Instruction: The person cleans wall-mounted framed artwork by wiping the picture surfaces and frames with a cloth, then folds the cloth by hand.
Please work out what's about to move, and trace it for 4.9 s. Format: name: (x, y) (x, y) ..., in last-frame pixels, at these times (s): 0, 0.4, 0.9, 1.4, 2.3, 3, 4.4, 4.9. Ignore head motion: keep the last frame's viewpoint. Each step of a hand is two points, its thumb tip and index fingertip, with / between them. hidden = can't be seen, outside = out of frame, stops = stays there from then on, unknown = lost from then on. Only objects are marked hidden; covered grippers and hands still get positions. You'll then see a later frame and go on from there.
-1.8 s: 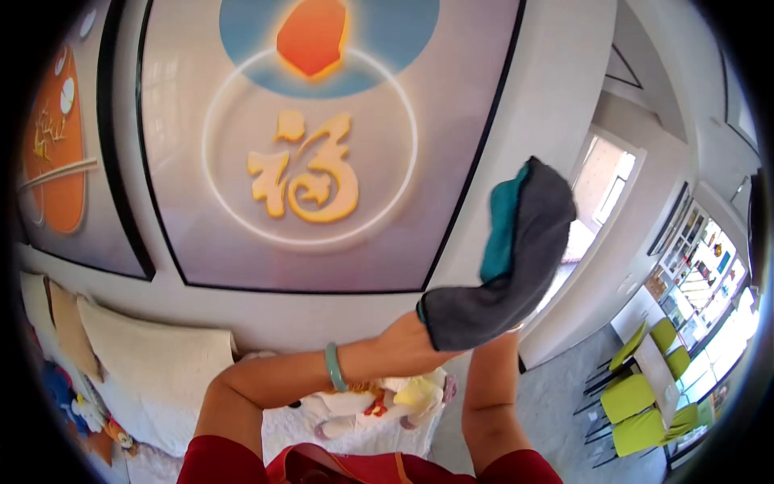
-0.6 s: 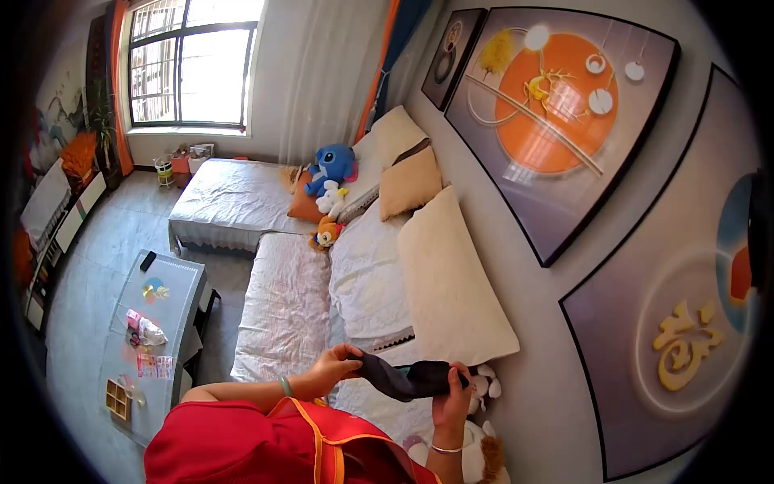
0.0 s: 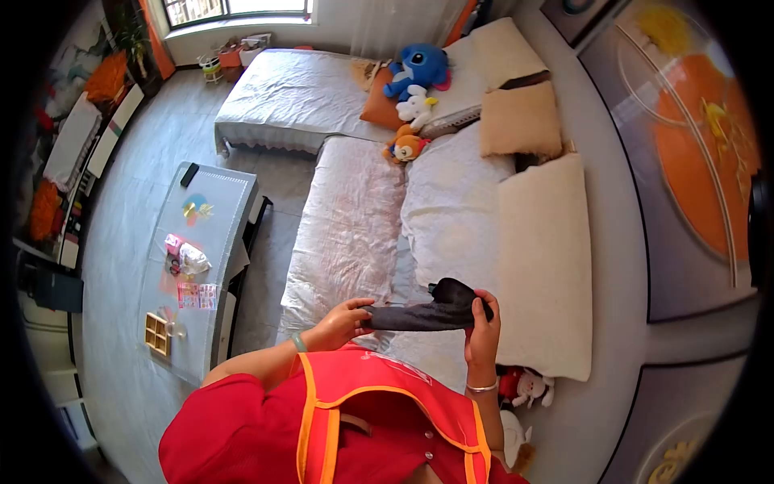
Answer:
gray and teal cleaning cloth: (429, 313) (401, 237) (421, 123) (427, 58) (415, 39) (399, 55) (413, 16) (492, 22)
blue Stitch plush toy: (418, 69) (418, 69) (418, 69) (418, 69) (418, 69) (410, 50) (392, 1) (392, 1)
left hand: (368, 313)/(374, 302) (346, 241)/(351, 234) (392, 117)/(395, 116) (404, 62)/(407, 61) (407, 33)/(407, 35) (389, 51)/(388, 55) (412, 9)/(414, 10) (483, 13)/(486, 13)
right hand: (479, 300)/(476, 292) (448, 221)/(446, 218) (450, 122)/(448, 122) (444, 48)/(442, 49) (432, 38)/(431, 44) (411, 51)/(417, 52) (419, 22)/(422, 26) (509, 30)/(509, 33)

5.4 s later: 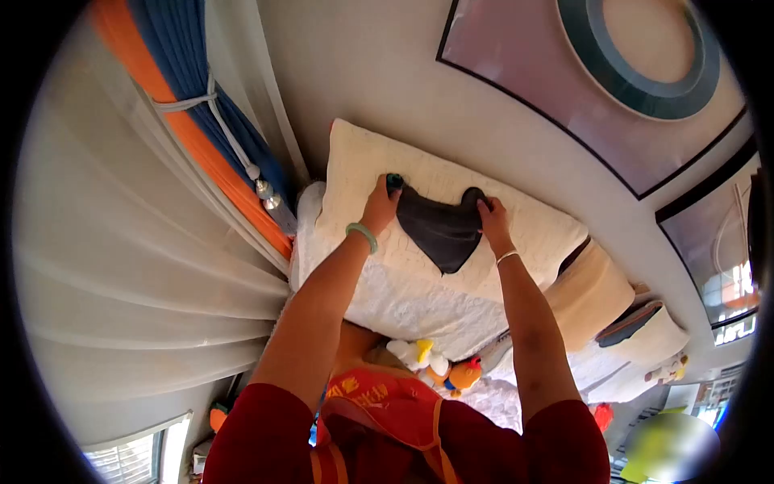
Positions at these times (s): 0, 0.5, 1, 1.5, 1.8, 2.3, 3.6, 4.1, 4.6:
gray and teal cleaning cloth: (441, 227) (448, 217) hidden hidden hidden hidden (710, 106) (661, 119) hidden
left hand: (398, 190)/(391, 178) (415, 176)/(406, 160) unknown
right hand: (478, 200)/(478, 202) (485, 225)/(491, 204) unknown

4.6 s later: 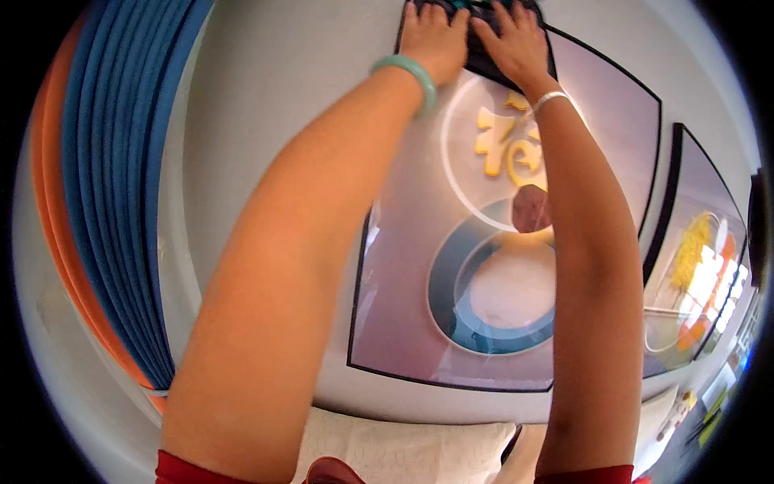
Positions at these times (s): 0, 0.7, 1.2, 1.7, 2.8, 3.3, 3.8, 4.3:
gray and teal cleaning cloth: (479, 39) (389, 304) (424, 281) (525, 180) hidden (497, 386) (626, 190) (626, 90)
left hand: (464, 46)/(465, 13) (376, 346)/(377, 319) (412, 312)/(414, 280) (516, 159)/(532, 133) unknown
right hand: (480, 24)/(505, 3) (385, 333)/(392, 314) (448, 288)/(444, 267) (544, 155)/(555, 132) unknown

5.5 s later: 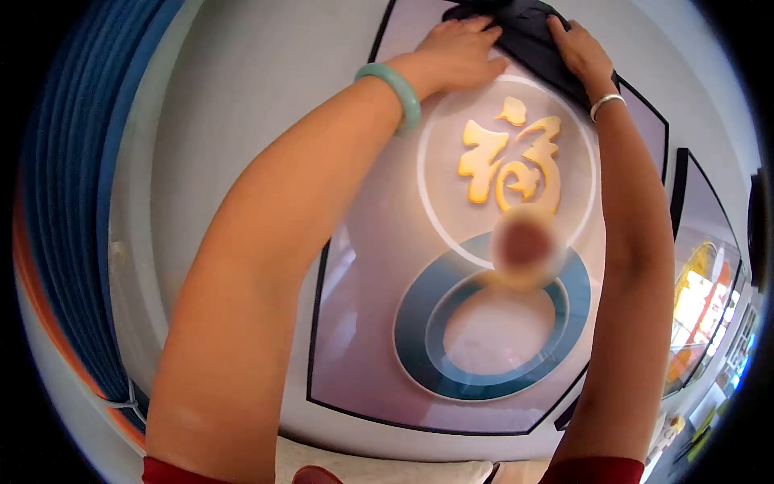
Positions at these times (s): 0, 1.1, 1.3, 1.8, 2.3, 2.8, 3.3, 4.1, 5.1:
gray and teal cleaning cloth: (526, 34) (373, 28) (339, 48) (289, 325) (300, 399) (406, 431) (518, 439) (405, 438) outside
left hand: (504, 64)/(494, 28) (403, 100)/(392, 62) (391, 133)/(376, 107) (273, 327)/(235, 274) (303, 405)/(293, 384) (400, 433)/(388, 420) (512, 437)/(502, 430) (379, 425)/(379, 417) outside
right hand: (549, 20)/(567, 32) (375, 15)/(365, 8) (332, 39)/(312, 36) (327, 257)/(311, 253) (308, 399)/(317, 390) (416, 428)/(431, 420) (530, 430)/(546, 427) (432, 432)/(439, 426) outside

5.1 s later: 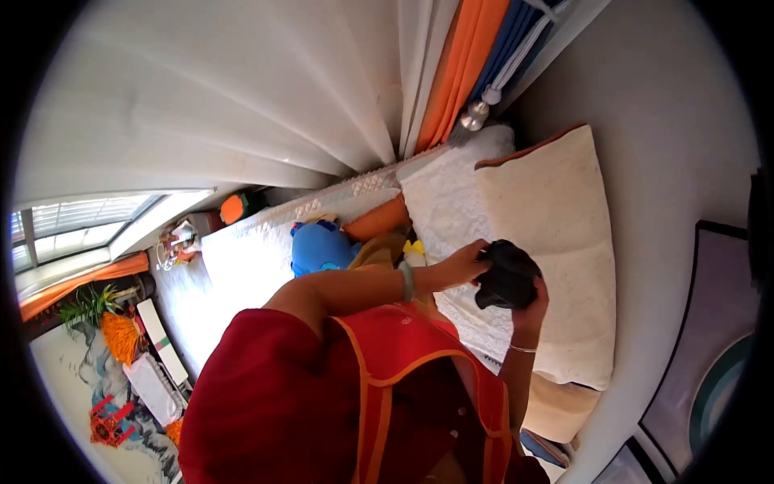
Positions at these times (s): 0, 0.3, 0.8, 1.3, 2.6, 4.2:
gray and teal cleaning cloth: (505, 275) (535, 306) (537, 331) (517, 342) (449, 425) (326, 472)
left hand: (490, 264)/(493, 252) (524, 299)/(527, 282) (539, 322)/(542, 306) (523, 330)/(532, 319) (462, 429)/(464, 428) (333, 478)/(330, 478)
right hand: (538, 277)/(528, 260) (561, 310)/(554, 292) (556, 341)/(557, 324) (534, 354)/(536, 340) (442, 431)/(450, 424) (321, 472)/(321, 470)

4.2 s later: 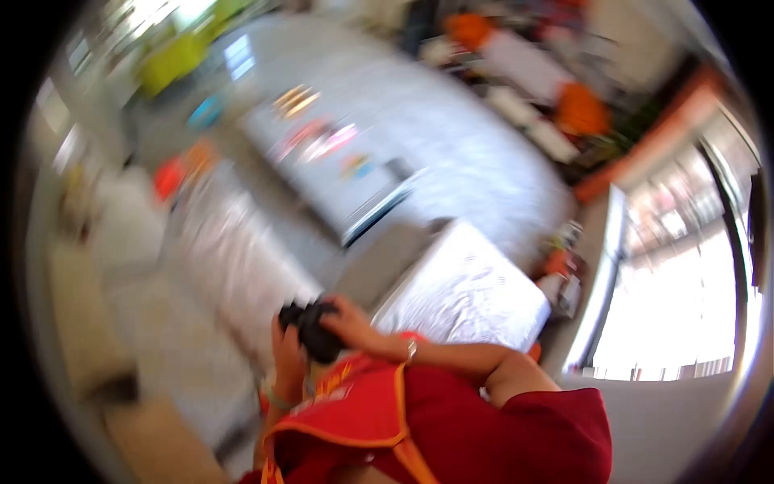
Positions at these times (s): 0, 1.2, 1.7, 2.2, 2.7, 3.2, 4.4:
gray and teal cleaning cloth: (314, 329) (357, 346) (327, 349) (288, 331) (332, 367) (303, 385) (210, 303)
left hand: (296, 329)/(298, 315) (347, 324)/(359, 314) (317, 327)/(328, 322) (275, 312)/(285, 307) (312, 360)/(317, 351) (287, 388)/(286, 375) (204, 311)/(203, 302)
right hand: (321, 320)/(319, 304) (375, 347)/(379, 333) (345, 355)/(352, 343) (302, 330)/(309, 319) (341, 363)/(339, 349) (307, 381)/(302, 369) (212, 299)/(212, 295)

